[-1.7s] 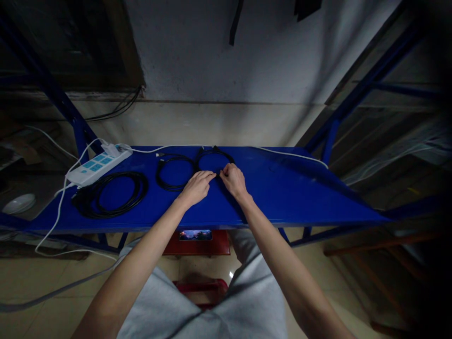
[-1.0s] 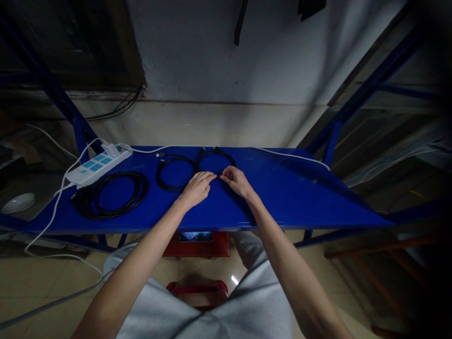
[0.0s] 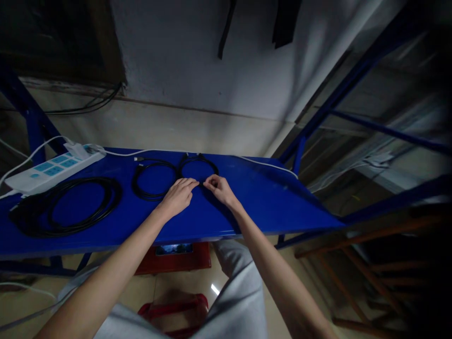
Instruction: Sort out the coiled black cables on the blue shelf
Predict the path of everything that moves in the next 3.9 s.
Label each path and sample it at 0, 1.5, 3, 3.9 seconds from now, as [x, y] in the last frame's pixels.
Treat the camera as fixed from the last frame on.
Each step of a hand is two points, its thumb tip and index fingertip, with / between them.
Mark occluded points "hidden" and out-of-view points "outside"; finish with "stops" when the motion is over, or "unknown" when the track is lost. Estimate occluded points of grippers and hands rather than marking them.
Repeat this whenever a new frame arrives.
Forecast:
coiled black cable: [80, 204] [80, 204] [66, 182] [179, 172]
left hand: [190, 190]/[202, 183] [178, 190]/[180, 177] [73, 175]/[65, 173] [189, 184]/[190, 178]
right hand: [204, 182]/[207, 184] [200, 186]/[201, 184] [201, 176]/[200, 178] [190, 176]/[191, 177]

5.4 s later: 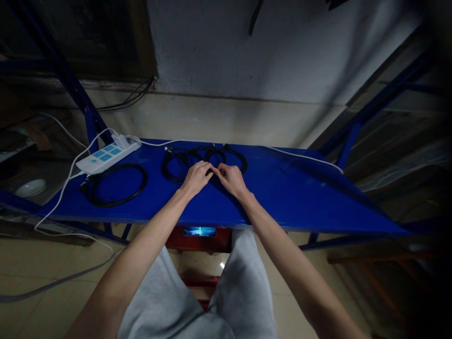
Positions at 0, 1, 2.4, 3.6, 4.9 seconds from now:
small black twist tie: hidden hidden hidden [217, 168] [228, 162]
right hand: [212, 167]/[218, 175] [212, 167]/[218, 173] [219, 168]/[216, 167] [220, 166]/[219, 158] [226, 161]/[236, 149]

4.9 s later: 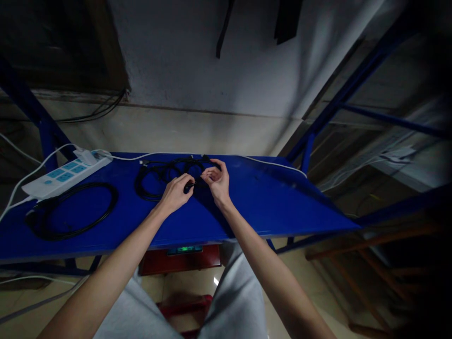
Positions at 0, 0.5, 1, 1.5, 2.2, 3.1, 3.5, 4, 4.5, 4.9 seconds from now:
coiled black cable: [180, 177] [181, 174] [178, 176] [191, 168] [184, 175] [172, 176] stops
small black twist tie: [202, 176] [257, 172] hidden hidden [250, 179] stops
left hand: [192, 187]/[195, 184] [194, 184]/[193, 183] [195, 182]/[189, 187] [199, 189]/[193, 190] [172, 171]/[171, 176] [184, 188]/[182, 189] [186, 187]/[180, 188] [188, 185]/[185, 180] [188, 183]/[187, 174] [187, 182]/[187, 176]
right hand: [201, 174]/[211, 162] [256, 172]/[261, 163] [235, 171]/[230, 167] [214, 155]/[206, 165] [202, 163]/[209, 175] [186, 176]/[197, 186] [185, 176]/[191, 189] [187, 176]/[191, 185] [188, 177]/[191, 183] [191, 178]/[193, 184]

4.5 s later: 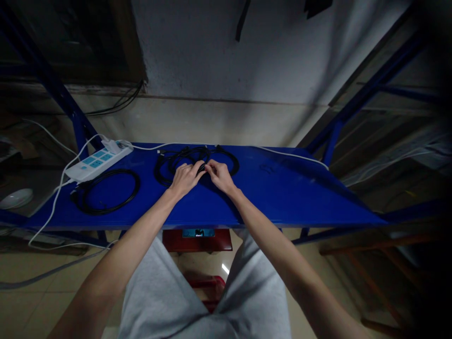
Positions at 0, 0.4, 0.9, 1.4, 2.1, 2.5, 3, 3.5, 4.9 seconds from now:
right hand: [204, 165]/[207, 172] [207, 167]/[209, 172] [208, 163]/[209, 170] [208, 164]/[208, 166] [207, 163]/[208, 167] [209, 164]/[207, 164] [207, 168]/[205, 159] [205, 168]/[201, 165] [203, 164]/[203, 164]

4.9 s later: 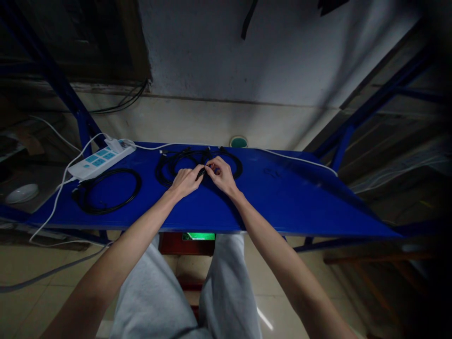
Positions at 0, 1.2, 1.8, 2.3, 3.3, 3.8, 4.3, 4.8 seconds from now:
coiled black cable: [189, 166] [189, 166] [188, 167] [189, 165] [210, 169] [240, 162] [292, 155] [255, 163]
left hand: [202, 175]/[204, 168] [202, 175]/[205, 166] [202, 173]/[203, 166] [203, 172]/[202, 172] [212, 184]/[209, 185] [228, 185]/[230, 183] [266, 167]/[261, 169] [250, 180]/[249, 178]
right hand: [205, 167]/[205, 167] [210, 167]/[210, 173] [210, 166]/[211, 174] [243, 153]/[237, 158] [238, 161]/[232, 166] [264, 151]/[260, 150] [333, 152]/[322, 154] [271, 151]/[272, 148]

